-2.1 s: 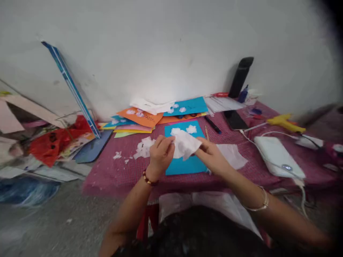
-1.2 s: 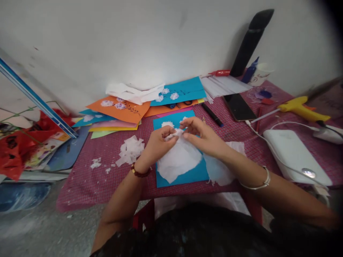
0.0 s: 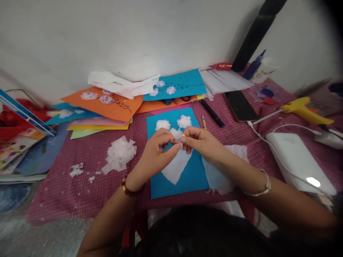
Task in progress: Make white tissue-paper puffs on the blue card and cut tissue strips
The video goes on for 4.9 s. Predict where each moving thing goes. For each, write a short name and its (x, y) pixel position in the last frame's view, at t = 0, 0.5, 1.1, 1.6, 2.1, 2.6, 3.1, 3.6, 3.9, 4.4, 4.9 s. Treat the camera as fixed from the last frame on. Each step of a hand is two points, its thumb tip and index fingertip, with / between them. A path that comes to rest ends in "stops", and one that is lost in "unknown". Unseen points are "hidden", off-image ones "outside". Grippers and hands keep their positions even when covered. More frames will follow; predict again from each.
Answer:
white tissue sheet: (177, 160) (174, 164) (175, 164) (173, 154) (183, 160) (185, 145) (180, 130) (176, 146) (183, 142) (190, 147) (180, 160)
left hand: (179, 145)/(176, 149) (181, 149)/(177, 151) (181, 154)/(180, 156) (165, 136)/(166, 149) (180, 145)/(175, 159) (176, 143)/(179, 153) (155, 132)/(158, 136) (179, 145)/(168, 153) (174, 140)/(165, 154) (184, 152)/(172, 165) unknown
right hand: (177, 139)/(186, 144) (178, 146)/(183, 147) (177, 145)/(186, 151) (184, 136)/(189, 144) (173, 147)/(181, 141) (191, 126)/(196, 133) (198, 118)/(199, 124) (178, 150)/(177, 154) (191, 127)/(195, 130) (188, 133)/(204, 136) (181, 147)/(191, 154)

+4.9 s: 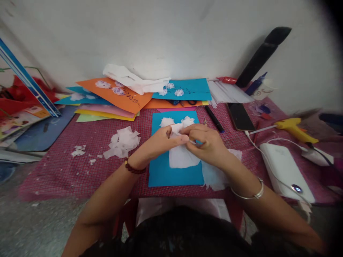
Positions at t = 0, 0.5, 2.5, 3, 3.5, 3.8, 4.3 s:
white tissue sheet: (182, 151) (184, 141) (138, 125) (177, 135) (180, 135) (175, 143) (183, 136)
right hand: (185, 140)/(193, 147) (194, 127)/(202, 134) (230, 109)/(232, 106) (181, 139)/(182, 137) unknown

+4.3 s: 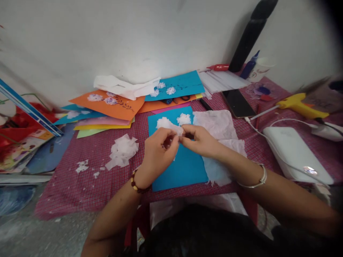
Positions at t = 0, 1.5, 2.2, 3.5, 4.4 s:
white tissue sheet: (177, 136) (179, 151) (177, 153) (177, 152) (177, 139)
left hand: (176, 138)/(177, 139) (175, 140)/(173, 152) (179, 140)/(175, 141) (176, 141)/(176, 145) (167, 136)/(166, 137)
right hand: (178, 139)/(187, 141) (181, 140)/(183, 139) (181, 141)/(183, 142) (181, 143)/(182, 144) (187, 125)/(191, 131)

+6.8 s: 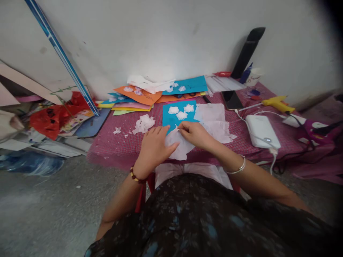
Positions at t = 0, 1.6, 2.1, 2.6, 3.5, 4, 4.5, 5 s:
white tissue sheet: (180, 145) (151, 141) (150, 141) (151, 141) (176, 140) (182, 138) stops
thin white tissue layer: hidden (228, 88) hidden hidden (213, 108) stops
small tissue scrap: (153, 135) (153, 135) (153, 135) (153, 135) (153, 135) (153, 135) (155, 136) (140, 121)
left hand: (173, 141)/(170, 131) (139, 137)/(139, 141) (139, 138)/(138, 140) (138, 137)/(140, 135) (165, 137)/(162, 135) (173, 143)/(170, 131) (153, 137)/(154, 136) (143, 124)/(142, 121)
right hand: (180, 130)/(179, 134) (234, 73)/(232, 73) unknown

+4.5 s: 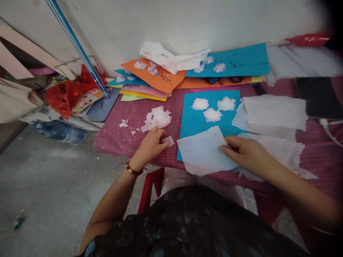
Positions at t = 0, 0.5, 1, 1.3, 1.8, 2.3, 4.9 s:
white tissue sheet: (205, 151) (202, 151) (197, 150) (180, 150) (179, 152) (184, 153) (159, 79)
small tissue scrap: (168, 141) (151, 118) hidden hidden hidden hidden hidden
left hand: (166, 142)/(167, 139) (154, 122)/(153, 118) (202, 143)/(197, 143) (190, 142)/(181, 148) (186, 143)/(180, 146) (183, 142)/(178, 147) unknown
right hand: (221, 148)/(233, 153) (222, 147)/(231, 152) (228, 143)/(222, 144) (295, 139)/(281, 133) (321, 124)/(306, 123) (258, 99)/(249, 99) (318, 74)/(309, 68)

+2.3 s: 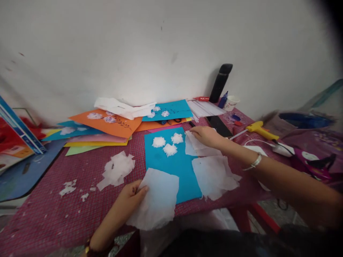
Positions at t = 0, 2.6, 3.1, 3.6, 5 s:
white tissue sheet: (156, 198) (117, 128) stops
thin white tissue layer: (199, 149) (199, 149) (199, 149) (199, 149) (212, 126)
thin white tissue layer: (201, 141) (201, 141) (201, 141) (201, 137) (209, 121)
right hand: (193, 133)/(190, 133) (212, 117)/(208, 114) (242, 140)/(235, 142) (214, 150)/(206, 142) (216, 123)/(215, 124)

